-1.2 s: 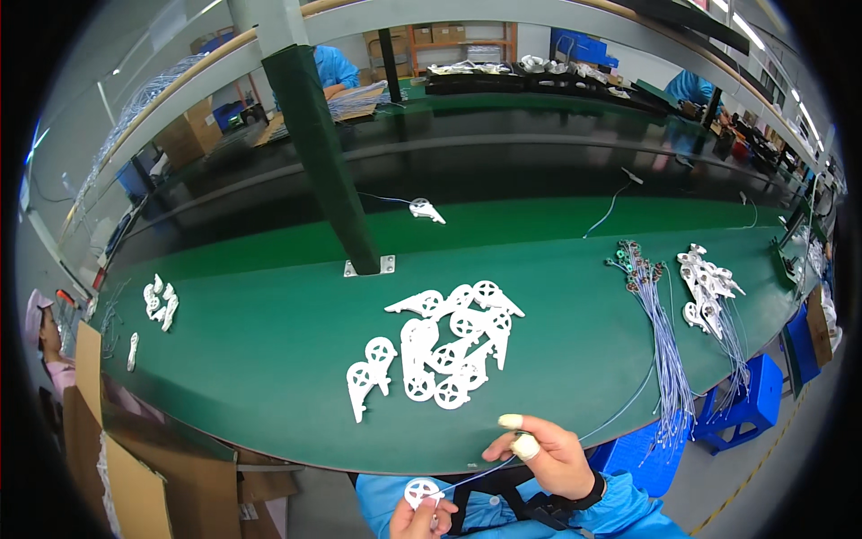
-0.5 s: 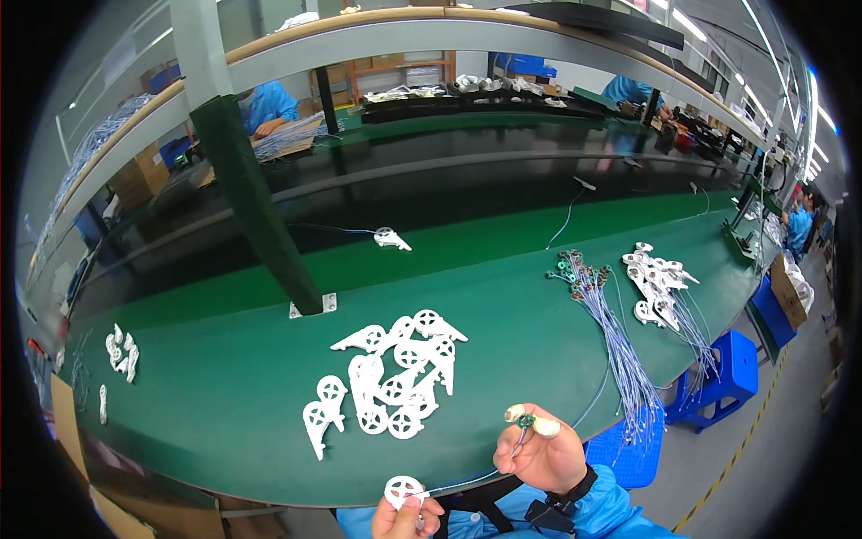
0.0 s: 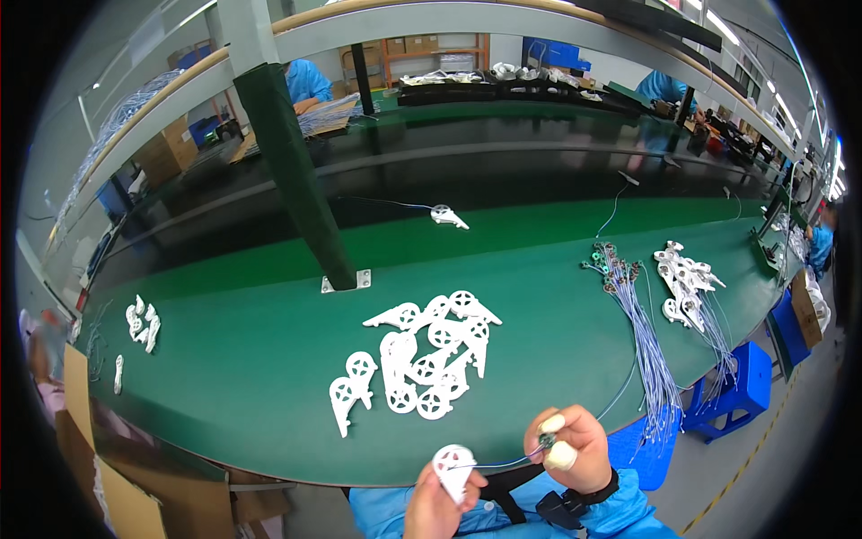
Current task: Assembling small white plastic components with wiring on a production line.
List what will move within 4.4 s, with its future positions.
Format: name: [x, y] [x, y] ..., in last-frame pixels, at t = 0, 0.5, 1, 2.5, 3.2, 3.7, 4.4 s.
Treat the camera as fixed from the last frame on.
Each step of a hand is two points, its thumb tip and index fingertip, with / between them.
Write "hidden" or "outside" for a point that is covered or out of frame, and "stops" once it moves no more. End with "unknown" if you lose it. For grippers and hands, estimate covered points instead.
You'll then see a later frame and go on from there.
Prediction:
white plastic housing: [454, 469] [501, 447] [486, 441] [478, 445] [485, 446] [438, 136] [355, 225]
thin blue wire with small round circuit board: [539, 449] [514, 455] [496, 448] [478, 437] [485, 439] [449, 131] [385, 211]
left hand: [433, 471]/[463, 461] [489, 465]/[493, 432] [476, 458]/[491, 433] [449, 440]/[489, 443] [457, 448]/[490, 441] [374, 443]/[379, 430] [356, 446]/[356, 437]
right hand: [547, 454]/[550, 426] [509, 465]/[519, 448] [506, 452]/[507, 440] [502, 452]/[502, 422] [492, 445]/[483, 427] [470, 137]/[472, 122] [450, 218]/[455, 200]

